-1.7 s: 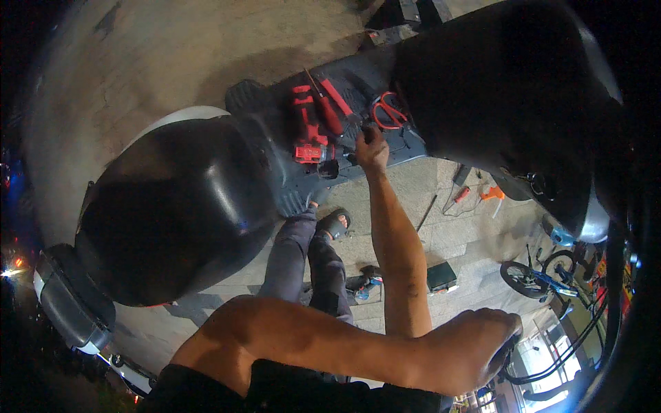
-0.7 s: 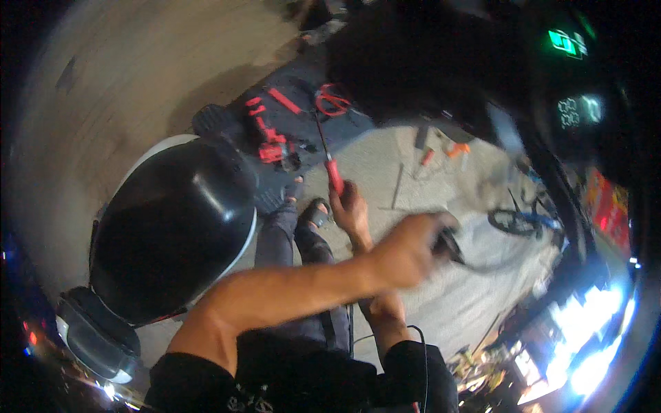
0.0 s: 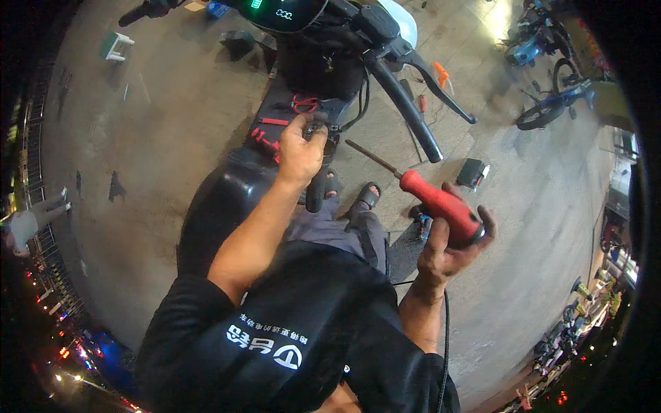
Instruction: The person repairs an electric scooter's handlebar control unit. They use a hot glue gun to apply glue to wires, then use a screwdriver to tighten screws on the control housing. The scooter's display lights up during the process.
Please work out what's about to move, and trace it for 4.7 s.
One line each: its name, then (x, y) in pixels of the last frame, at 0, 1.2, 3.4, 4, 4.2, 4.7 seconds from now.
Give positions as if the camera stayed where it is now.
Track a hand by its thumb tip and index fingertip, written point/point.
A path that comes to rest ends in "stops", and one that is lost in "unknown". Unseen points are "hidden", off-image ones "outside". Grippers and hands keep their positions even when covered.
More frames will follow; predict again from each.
red-handled screwdriver: (421, 190) (415, 167) (386, 162) (388, 160) (385, 157) (395, 154)
black throttle grip with control housing: (321, 157) (320, 157) (327, 151) (330, 152) stops
left hand: (323, 130)/(324, 118) (324, 129)/(322, 116) (329, 125)/(329, 117) (330, 124)/(331, 115) (332, 124)/(333, 116) (335, 124)/(334, 116)
right hand: (437, 217)/(481, 207) (433, 189)/(472, 177) (414, 197)/(431, 170) (432, 196)/(442, 170) (430, 191)/(440, 160) (445, 192)/(452, 160)

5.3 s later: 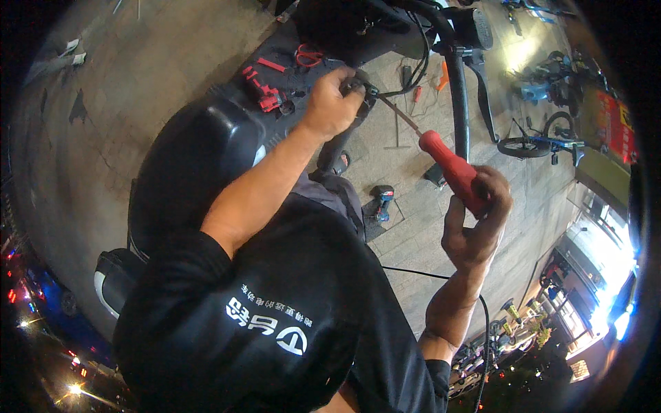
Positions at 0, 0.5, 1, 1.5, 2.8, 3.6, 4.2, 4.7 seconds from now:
red-handled screwdriver: (436, 149) (436, 149) (436, 151) (438, 149) (437, 154) (434, 156) (442, 174) (408, 171)
right hand: (460, 192)/(484, 171) (459, 186)/(487, 168) (460, 193)/(489, 180) (471, 184)/(491, 171) (459, 199)/(484, 187) (454, 204)/(475, 194) (455, 229)/(487, 226) (419, 226)/(450, 221)

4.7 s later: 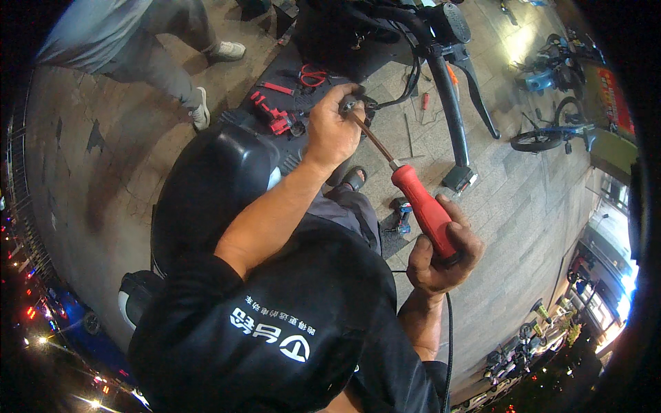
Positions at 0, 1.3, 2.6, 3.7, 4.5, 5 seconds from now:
right hand: (423, 234)/(453, 226) (415, 230)/(450, 225) (416, 227)/(441, 207) (416, 219)/(457, 201) (422, 225)/(450, 206) (408, 232)/(437, 214)

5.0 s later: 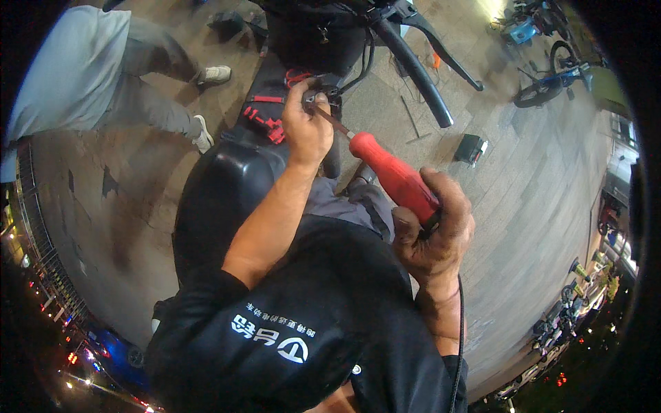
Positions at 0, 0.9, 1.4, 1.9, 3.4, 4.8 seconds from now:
red-handled screwdriver: (372, 154) (381, 150) (381, 153) (384, 151) (282, 106) (280, 111)
black throttle grip with control housing: (328, 120) (327, 114) (327, 109) (332, 105) (369, 78) hidden
left hand: (323, 95)/(318, 82) (321, 96)/(317, 81) (322, 96)/(316, 80) (325, 91)/(319, 77) (365, 82)/(373, 68) (370, 78)/(377, 54)
right hand: (396, 209)/(418, 182) (408, 202)/(444, 169) (408, 198)/(444, 172) (410, 204)/(448, 177) (297, 112)/(295, 100) (318, 125)/(314, 118)

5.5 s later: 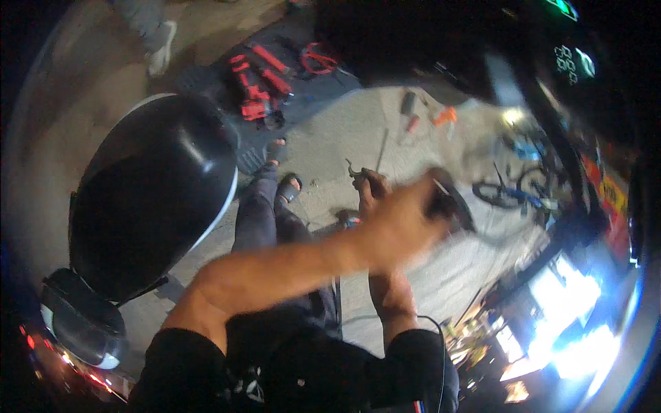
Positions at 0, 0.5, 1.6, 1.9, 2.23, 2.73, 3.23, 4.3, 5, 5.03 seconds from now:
black throttle grip with control housing: (446, 202) (413, 260) (420, 266) (420, 274) (414, 268) (417, 267) (413, 257) (416, 256) (417, 243) (416, 242)
small black housing cover: (362, 178) (445, 278) (461, 239) (460, 241) (453, 234) (459, 233) (457, 224) (459, 218) (454, 211) (453, 210)
left hand: (451, 221)/(448, 194) (454, 216)/(463, 191) (462, 219)/(471, 196) (465, 231)/(472, 199) (447, 257)/(460, 195) (448, 257)/(465, 194) (445, 232)/(464, 193) (454, 225)/(466, 190) (443, 220)/(459, 185) (443, 219)/(458, 184)
right hand: (365, 178)/(366, 174) (435, 289)/(452, 280) (452, 260)/(474, 239) (447, 264)/(471, 241) (450, 259)/(460, 228) (467, 258)/(467, 233) (464, 247)/(467, 236) (460, 245)/(458, 232) (451, 241)/(441, 229) (451, 240)/(442, 228)

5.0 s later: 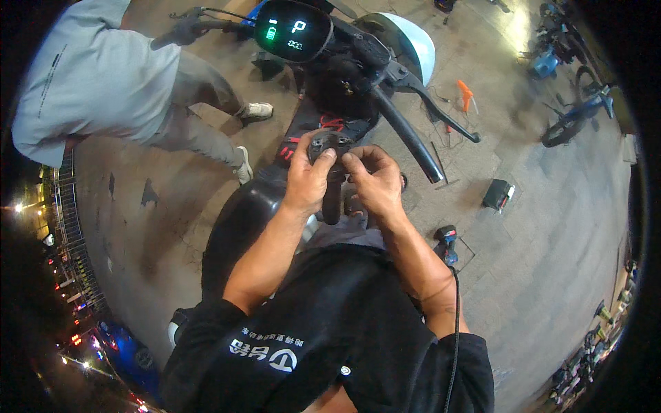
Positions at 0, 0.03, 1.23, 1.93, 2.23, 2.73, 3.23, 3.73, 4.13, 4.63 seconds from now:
black throttle grip with control housing: (333, 171) (333, 171) (317, 165) (321, 170) (321, 170) (322, 172) (320, 171) (320, 170) (320, 169) (329, 166)
small black housing cover: (336, 145) (335, 144) (323, 140) (337, 145) (349, 140) (352, 139) (344, 139) (355, 138) (351, 176) (338, 144)
left hand: (332, 152)/(330, 133) (332, 151)/(330, 133) (317, 147)/(319, 128) (279, 135)/(318, 123) (278, 134)/(319, 123) (285, 135)/(320, 124) (291, 138)/(317, 120) (297, 143)/(316, 126) (302, 147)/(318, 128) (325, 153)/(326, 129)
right hand: (346, 158)/(347, 158) (346, 158)/(347, 157) (364, 157)/(360, 153) (355, 154)/(357, 149) (359, 150)/(359, 133) (364, 148)/(362, 134) (353, 147)/(351, 137) (371, 149)/(370, 139) (360, 165)/(355, 157) (350, 161)/(350, 150)

